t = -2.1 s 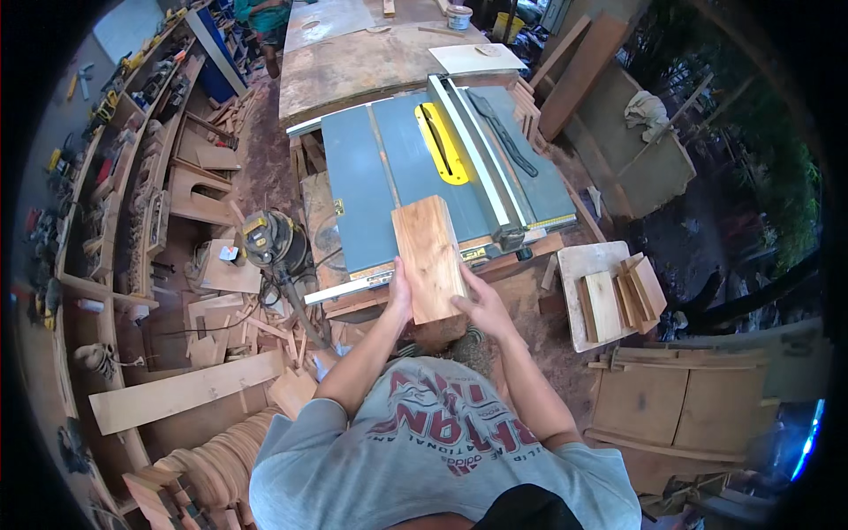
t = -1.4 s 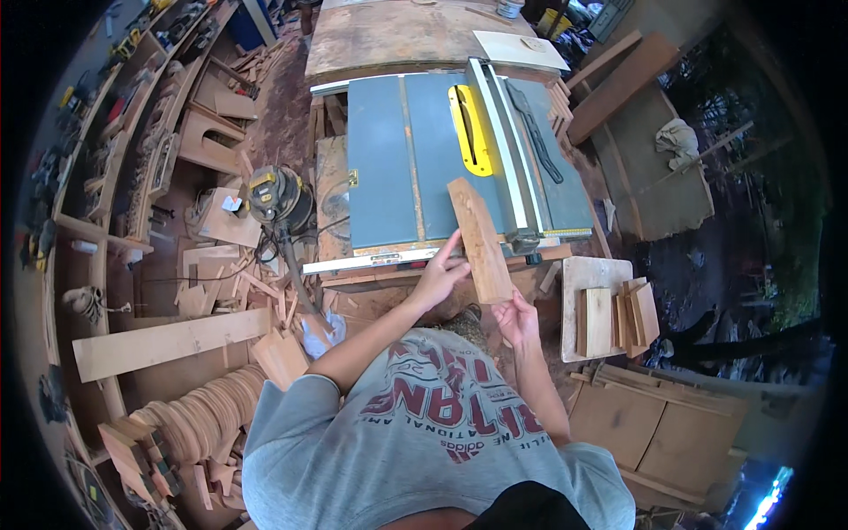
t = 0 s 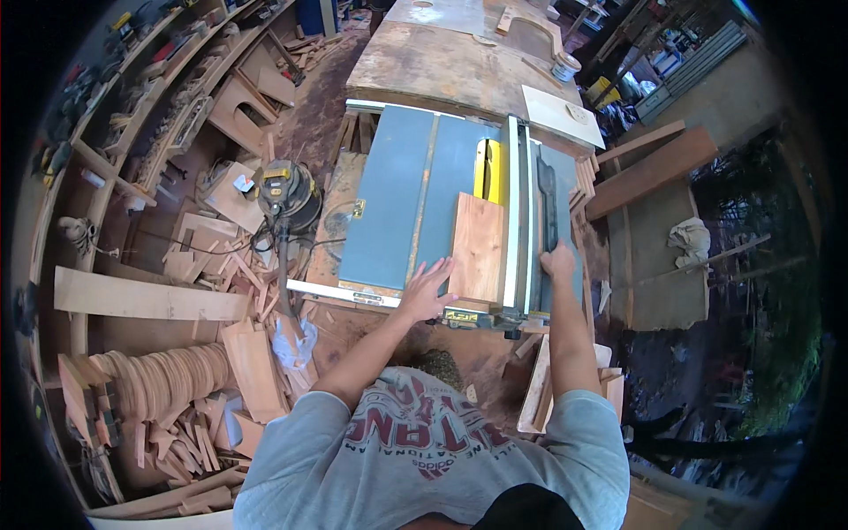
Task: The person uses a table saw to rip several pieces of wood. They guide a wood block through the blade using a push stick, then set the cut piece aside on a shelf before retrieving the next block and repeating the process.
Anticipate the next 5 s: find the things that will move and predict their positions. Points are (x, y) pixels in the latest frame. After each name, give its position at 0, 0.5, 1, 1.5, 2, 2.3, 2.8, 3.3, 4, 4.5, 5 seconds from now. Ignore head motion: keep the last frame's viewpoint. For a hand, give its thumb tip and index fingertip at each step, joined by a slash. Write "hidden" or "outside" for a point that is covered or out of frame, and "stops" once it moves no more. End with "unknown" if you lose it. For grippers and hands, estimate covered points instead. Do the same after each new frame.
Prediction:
black plastic push stick: (549, 205) (504, 297) (486, 282) (496, 242) (502, 224) (506, 209) (534, 156) (545, 265) (512, 318) (487, 355) (479, 345)
knotty tan wood block: (477, 249) (480, 228) (478, 213) (480, 188) (482, 172) (476, 156) (451, 239) (458, 260) (475, 278) (486, 268) (486, 248)
narrow tan wood strip: hidden hidden hidden hidden hidden (497, 163) (494, 118) stops
left hand: (455, 297)/(451, 260) (461, 274)/(458, 237) (462, 259)/(459, 223) (464, 235)/(459, 199) (466, 214)/(468, 184) (468, 196)/(468, 169) (432, 298)/(441, 272) (455, 326)/(444, 264) (463, 334)/(462, 281) (472, 319)/(469, 273) (474, 298)/(472, 252)
right hand: (550, 253)/(563, 239) (531, 382)/(539, 356) (489, 383)/(505, 343) (497, 350)/(509, 311) (494, 325)/(507, 285) (488, 301)/(507, 262) (522, 236)/(538, 208) (519, 344)/(541, 321) unknown

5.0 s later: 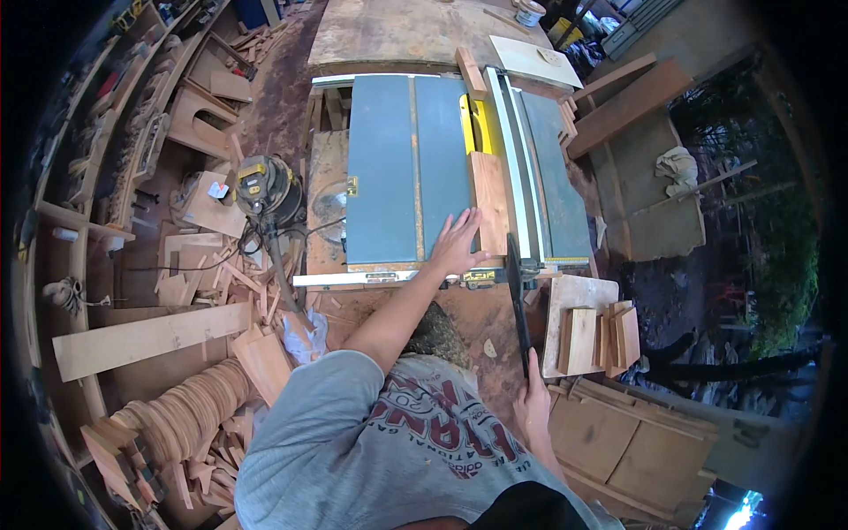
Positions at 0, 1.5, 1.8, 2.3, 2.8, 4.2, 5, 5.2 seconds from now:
black plastic push stick: (518, 305) (511, 219) (508, 203) (505, 188) (495, 129) (531, 121) (548, 174) (549, 168)
knotty tan wood block: (489, 203) (479, 142) (479, 133) (480, 121) (479, 84) (480, 50) (443, 33) (443, 31)
left hand: (487, 255)/(476, 210) (480, 228)/(474, 207) (425, 309)/(430, 314) (388, 270)/(406, 267) (381, 285)/(392, 290) (386, 326)/(379, 332) (439, 27)/(422, 12) (454, 28)/(429, 20)
right hand: (526, 382)/(536, 348) (518, 305)/(525, 260) (514, 294)/(522, 248) (505, 273)/(514, 227) (505, 198)/(509, 158) (534, 153)/(537, 130) (542, 218)/(558, 206) (541, 211)/(559, 199)

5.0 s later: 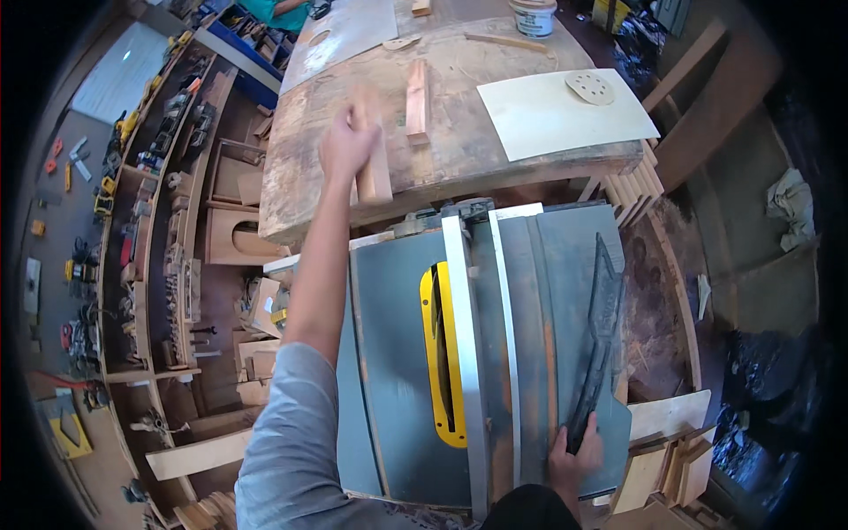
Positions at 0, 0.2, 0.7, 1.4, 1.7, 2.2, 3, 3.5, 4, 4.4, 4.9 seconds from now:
black plastic push stick: (596, 347) (597, 340) (592, 337) (590, 343) (590, 339) (589, 337) hidden hidden hidden (609, 525) outside
knotty tan wood block: (371, 148) (392, 121) (369, 133) (254, 353) (249, 355) (294, 371) (183, 527) outside outside hidden hidden
narrow tan wood strip: (417, 101) (417, 101) (389, 125) (289, 319) (295, 328) (325, 352) (188, 508) outside outside hidden hidden
left hand: (376, 127)/(345, 108) (416, 101)/(382, 98) (393, 165)/(360, 149) (334, 336)/(281, 337) (331, 350)/(283, 339) (352, 378)/(306, 356) (212, 512)/(208, 513) outside outside (240, 503)/(230, 504) (309, 493)/(301, 486)
right hand: (566, 432)/(594, 415) (564, 428)/(593, 412) (565, 422)/(592, 405) (571, 409)/(600, 388) (571, 405)/(601, 383) (570, 404)/(598, 382) (605, 435)/(628, 430) (618, 441)/(637, 435) (622, 466)/(648, 457) outside outside

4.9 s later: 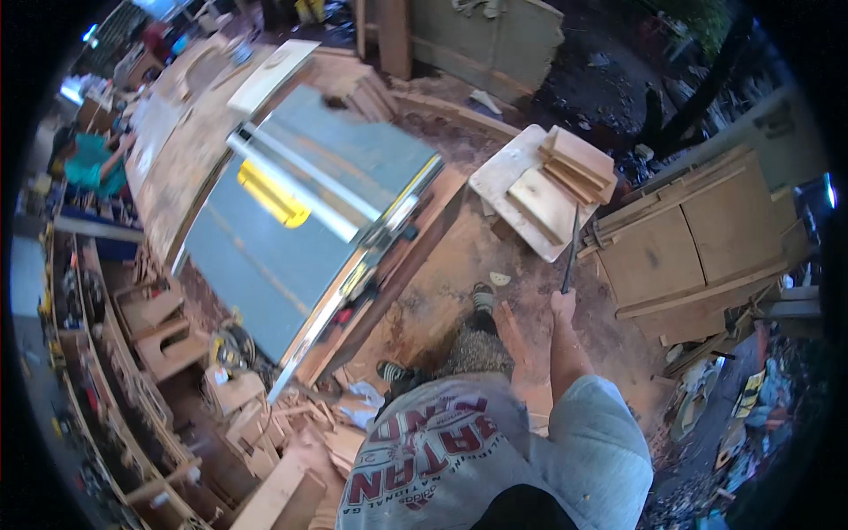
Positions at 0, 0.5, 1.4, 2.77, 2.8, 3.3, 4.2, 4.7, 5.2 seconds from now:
black plastic push stick: (571, 249) (602, 220) (649, 172) (521, 253) (516, 255) (514, 196) (473, 286) (415, 277) (450, 241)
reddish wood block: (583, 156) (582, 157) (578, 169) (414, 237) (409, 236) (372, 302) (360, 277) (334, 262) (318, 249)
left hand: (305, 434)/(296, 435) (325, 328)/(338, 313) (334, 336)/(337, 318) (354, 316)/(377, 309) (346, 314)/(369, 305) (307, 323)/(281, 289) (379, 319)/(348, 299) (379, 315)/(335, 285) (362, 292)/(321, 272)
right hand: (560, 291)/(564, 291) (608, 184)/(610, 190) (623, 184)/(626, 183) (500, 256)/(505, 242) (495, 254)/(500, 241) (461, 278)/(479, 245) (431, 287)/(434, 283) (389, 296)/(391, 293) (431, 296)/(434, 286)

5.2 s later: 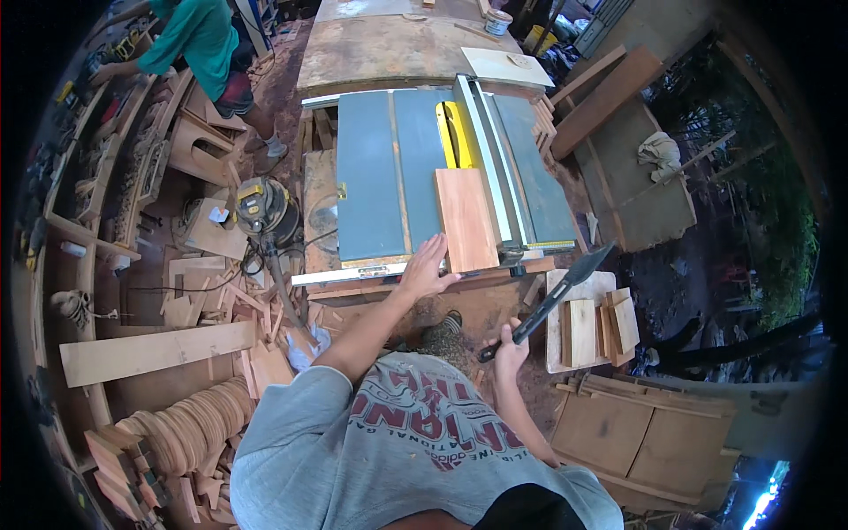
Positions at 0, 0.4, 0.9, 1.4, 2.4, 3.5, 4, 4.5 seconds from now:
black plastic push stick: (550, 302) (536, 278) (505, 278) (495, 235) (483, 180) (517, 187) (511, 294) (501, 267)
reddish wood block: (466, 220) (464, 212) (460, 188) (454, 163) (448, 125) (467, 223) (472, 208) (469, 182)
left hand: (457, 277)/(442, 235) (457, 267)/(442, 228) (454, 243)/(438, 206) (451, 219)/(435, 183) (440, 170)/(431, 142) (466, 288)/(458, 249) (472, 267)/(464, 230) (468, 245)/(460, 206)
right hand: (505, 325)/(509, 320) (515, 348)/(521, 329) (522, 358)/(525, 321) (508, 314)/(512, 273) (488, 256)/(495, 214) (521, 263)/(533, 229) (530, 376)/(534, 336) (516, 345)/(519, 305)

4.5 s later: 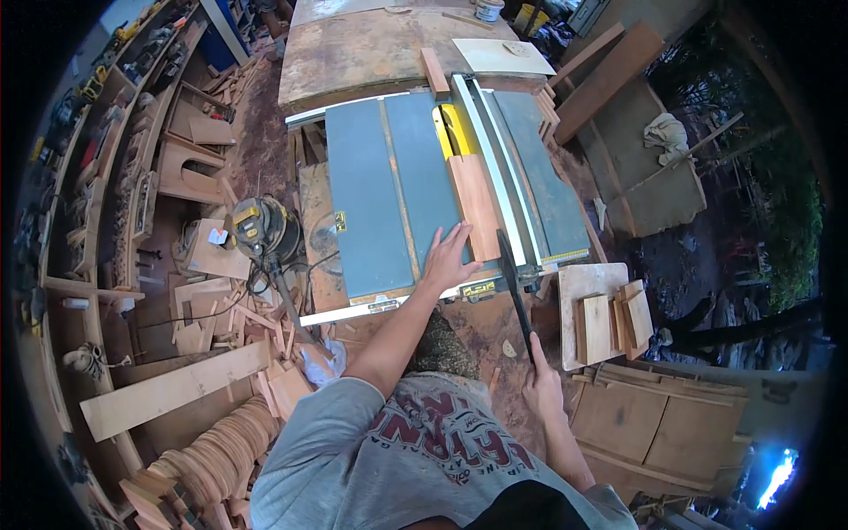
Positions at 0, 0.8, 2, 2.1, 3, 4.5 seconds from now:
black plastic push stick: (515, 294) (503, 237) (483, 175) (482, 168) (441, 115) (555, 162)
reddish wood block: (477, 207) (464, 167) (454, 121) (454, 115) (438, 74) (438, 74)
narrow reddish wood strip: (435, 73) (435, 73) (435, 73) (435, 73) (435, 73) (404, 43)
thin reddish wood offcut: hidden hidden (443, 122) (443, 122) (411, 120) hidden
left hand: (480, 266)/(468, 225) (471, 227)/(456, 203) (419, 288)/(435, 291) (425, 302)/(437, 307) (377, 353)/(373, 357) (393, 57)/(378, 48)
right hand: (533, 372)/(536, 334) (524, 321)/(525, 275) (497, 254)/(499, 208) (497, 242)/(496, 197) (466, 146)/(452, 124) (542, 205)/(562, 191)

